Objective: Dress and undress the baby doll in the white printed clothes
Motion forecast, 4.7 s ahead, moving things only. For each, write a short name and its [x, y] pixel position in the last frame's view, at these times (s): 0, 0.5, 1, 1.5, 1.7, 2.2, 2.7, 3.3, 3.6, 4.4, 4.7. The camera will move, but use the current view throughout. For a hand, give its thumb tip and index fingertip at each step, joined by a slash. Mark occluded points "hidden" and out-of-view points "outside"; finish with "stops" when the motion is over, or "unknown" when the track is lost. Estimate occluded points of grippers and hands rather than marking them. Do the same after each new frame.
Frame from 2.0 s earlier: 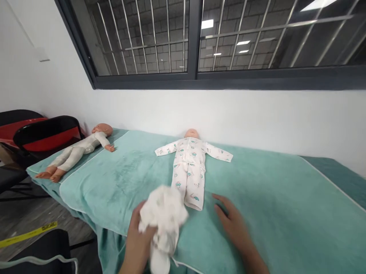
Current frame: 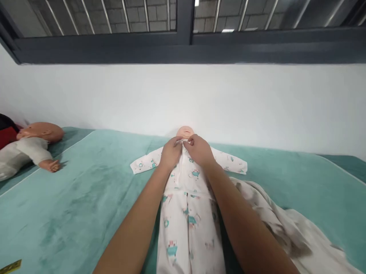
left hand: [181, 144]/[186, 140] [181, 144]/[188, 139] [181, 145]/[188, 139] [181, 145]/[189, 139] [180, 145]/[188, 140] [181, 150]/[187, 146] [178, 163]/[184, 155] [182, 158]/[187, 150] stops
right hand: [186, 143]/[188, 143] [192, 141]/[189, 143] [189, 145]/[189, 148] [191, 141]/[190, 145] [192, 140]/[191, 144] [185, 149]/[188, 154] [186, 159]/[188, 161] [191, 153]/[191, 156] stops

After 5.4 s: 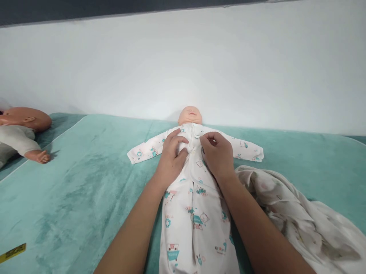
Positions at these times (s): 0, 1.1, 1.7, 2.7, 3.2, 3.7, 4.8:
white printed baby shirt: [193, 156] [193, 152] [193, 152] [226, 152] [220, 144] [232, 155] [220, 142]
left hand: [184, 151]/[190, 145] [189, 156]/[192, 156] [186, 157]/[193, 160] [138, 147]/[133, 149] [165, 156]/[168, 143] [143, 159]/[152, 141] [159, 140]/[160, 134]
right hand: [204, 139]/[202, 142] [202, 162]/[204, 165] [199, 150]/[200, 151] unknown

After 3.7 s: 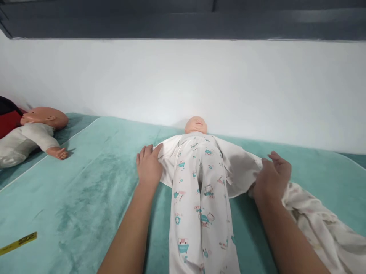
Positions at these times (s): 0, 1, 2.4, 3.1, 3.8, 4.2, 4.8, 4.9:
baby doll with white cloth body: [198, 160] [198, 160] [208, 160] [210, 160] [203, 154] [201, 149] [195, 162] [195, 165]
white printed baby shirt: [234, 164] [224, 151] [173, 167] [175, 169] [170, 165] [239, 174] [234, 169] [235, 171]
left hand: [153, 161]/[162, 146] [168, 145]/[169, 140] [161, 149]/[161, 148] [168, 148]/[168, 136] [157, 152]/[161, 144] [230, 152]/[229, 148] [218, 155]/[218, 145] [219, 155]/[219, 147]

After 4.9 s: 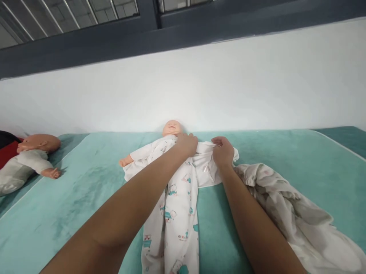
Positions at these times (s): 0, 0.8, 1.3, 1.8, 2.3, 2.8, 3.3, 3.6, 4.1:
baby doll with white cloth body: [177, 164] [162, 162] [170, 161] stops
white printed baby shirt: [207, 164] [199, 164] [197, 172] stops
white printed baby pants: [173, 213] [173, 213] [165, 202] [164, 204] [164, 220] [161, 231] [159, 245] [159, 254] [156, 271]
left hand: [194, 152]/[194, 144] [180, 141]/[184, 137] [153, 148]/[154, 146] [155, 156]/[147, 165] [149, 180]/[150, 170] [146, 193]/[146, 183] [144, 212]/[142, 202] [146, 229]/[140, 229] outside/[148, 234]
right hand: [217, 149]/[213, 142] [225, 146]/[227, 138] [186, 147]/[186, 144] [177, 153]/[188, 155] [179, 172]/[186, 168] [180, 185]/[185, 182] [180, 204]/[185, 199] [187, 219]/[190, 220] outside/[179, 239]

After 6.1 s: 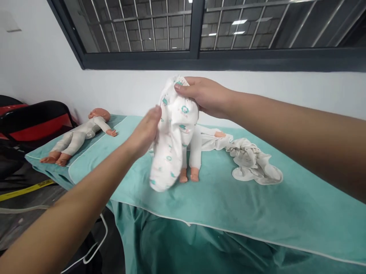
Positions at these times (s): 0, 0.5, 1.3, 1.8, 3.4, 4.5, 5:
baby doll with white cloth body: [194, 141] [189, 140] [178, 126] [145, 125] stops
white printed baby shirt: [210, 142] [210, 142] [210, 142] [210, 142] [195, 163] hidden [53, 245]
white printed baby pants: [173, 133] [163, 171] [159, 144] [159, 144] [194, 140] hidden [69, 238]
left hand: [166, 110]/[168, 109] [166, 148]/[162, 144] [172, 117]/[177, 126] [140, 120]/[144, 129] [199, 162]/[187, 142] unknown
right hand: [171, 89]/[172, 99] [183, 131]/[185, 127] [179, 110]/[178, 113] [148, 112]/[151, 109] [197, 146]/[189, 145] [204, 154]/[202, 155] [201, 154]/[199, 157]

